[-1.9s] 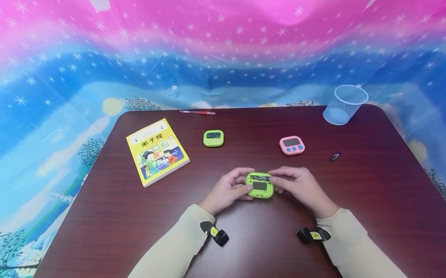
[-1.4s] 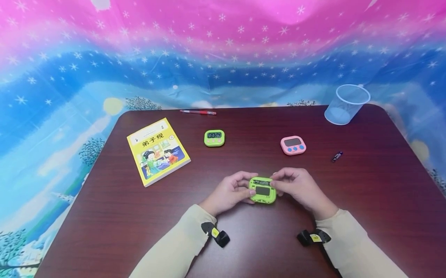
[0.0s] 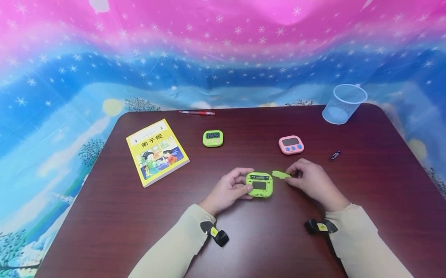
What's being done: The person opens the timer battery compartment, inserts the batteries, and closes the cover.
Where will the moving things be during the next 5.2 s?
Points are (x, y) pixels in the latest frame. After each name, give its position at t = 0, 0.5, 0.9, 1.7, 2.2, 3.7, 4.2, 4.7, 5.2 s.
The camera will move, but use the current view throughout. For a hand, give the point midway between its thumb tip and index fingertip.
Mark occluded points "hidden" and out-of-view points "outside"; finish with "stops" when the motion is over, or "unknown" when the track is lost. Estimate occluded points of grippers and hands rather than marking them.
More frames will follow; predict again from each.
green timer with pink buttons: (259, 185) (260, 184) (259, 185) (260, 188) (260, 183) (255, 179) (256, 179) (255, 176) (253, 176)
green battery cover: (281, 175) (278, 167) (269, 171) (262, 179) (260, 174) (253, 171) (252, 171) (255, 168) hidden
left hand: (256, 180) (256, 180) (256, 181) (258, 183) (256, 178) (252, 175) (252, 177) (248, 173) (252, 176)
right hand: (290, 177) (287, 171) (279, 174) (269, 178) (264, 177) (263, 175) (265, 173) (265, 176) (259, 181)

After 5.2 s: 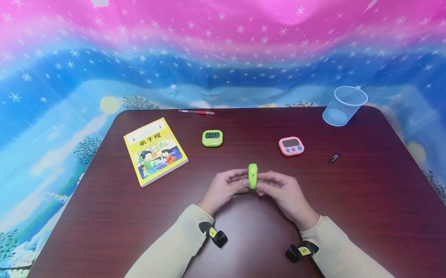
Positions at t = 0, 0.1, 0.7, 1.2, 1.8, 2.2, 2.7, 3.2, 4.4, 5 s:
green timer with pink buttons: (253, 177) (250, 178) (251, 175) (254, 173) (261, 180) (267, 188) (260, 178) (252, 169) (261, 183) (256, 176)
left hand: (252, 177) (252, 178) (248, 173) (248, 172) (254, 181) (262, 188) (257, 180) (249, 173) (259, 185) (253, 177)
right hand: (259, 182) (257, 183) (265, 175) (266, 172) (271, 171) (273, 175) (273, 168) (265, 172) (270, 175) (264, 177)

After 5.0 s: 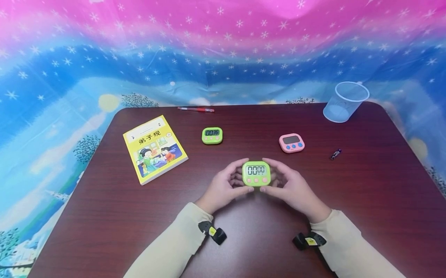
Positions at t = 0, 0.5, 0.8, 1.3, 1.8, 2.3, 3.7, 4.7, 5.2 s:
green timer with pink buttons: (256, 174) (256, 169) (252, 159) (250, 142) (249, 135) stops
left hand: (253, 175) (251, 170) (247, 160) (245, 145) (244, 137) (245, 134) (243, 135) (271, 138) (283, 144)
right hand: (264, 175) (264, 171) (261, 161) (259, 144) (258, 136) (258, 134) (260, 138) (296, 133) (301, 142)

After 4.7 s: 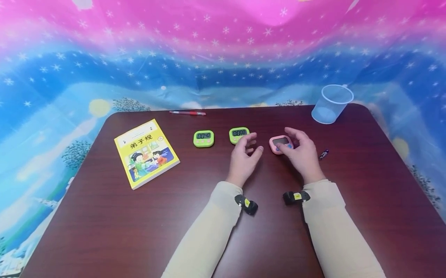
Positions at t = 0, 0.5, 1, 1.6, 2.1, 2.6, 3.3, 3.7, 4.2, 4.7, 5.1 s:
pink timer with blue buttons: (281, 144) (280, 144) (274, 150) (248, 168) (239, 186) (239, 185) (240, 188) (239, 191) (239, 191) (240, 189) (240, 185)
left hand: (261, 140) (273, 145) (272, 149) (246, 169) (236, 188) (237, 188) (239, 191) (242, 196) (243, 195) (243, 189) (242, 186)
right hand: (284, 135) (290, 143) (283, 151) (258, 171) (249, 188) (249, 187) (246, 187) (241, 193) (240, 194) (241, 192) (242, 190)

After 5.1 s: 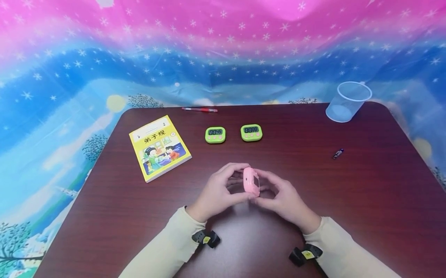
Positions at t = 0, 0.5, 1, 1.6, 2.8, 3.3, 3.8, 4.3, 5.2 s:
pink timer with blue buttons: (252, 181) (251, 178) (251, 173) (257, 175) (262, 192) (256, 183) (256, 185) (256, 188) (256, 190)
pink battery cover: hidden (251, 187) (252, 181) (263, 182) (264, 183) (255, 175) (256, 178) stops
left hand: (255, 183) (248, 181) (248, 178) (252, 182) (259, 192) (254, 184) (254, 176) (255, 177) (258, 180)
right hand: (254, 187) (260, 181) (263, 177) (267, 175) (264, 181) (262, 178) (262, 176) (260, 178) (258, 179)

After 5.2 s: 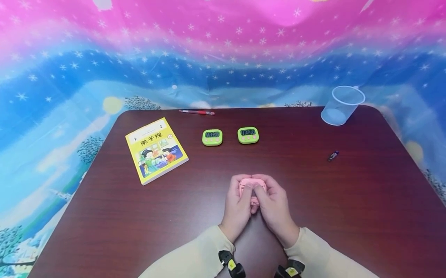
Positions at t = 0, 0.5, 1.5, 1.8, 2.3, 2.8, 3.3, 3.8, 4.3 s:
pink timer with blue buttons: (252, 192) (253, 190) (243, 180) stops
pink battery cover: (252, 181) (254, 179) (271, 170) (274, 174) stops
left hand: (255, 181) (256, 181) (244, 179) stops
right hand: (255, 181) (259, 179) (280, 170) (282, 172) (284, 175) (290, 169) (319, 154) (343, 150) (337, 159)

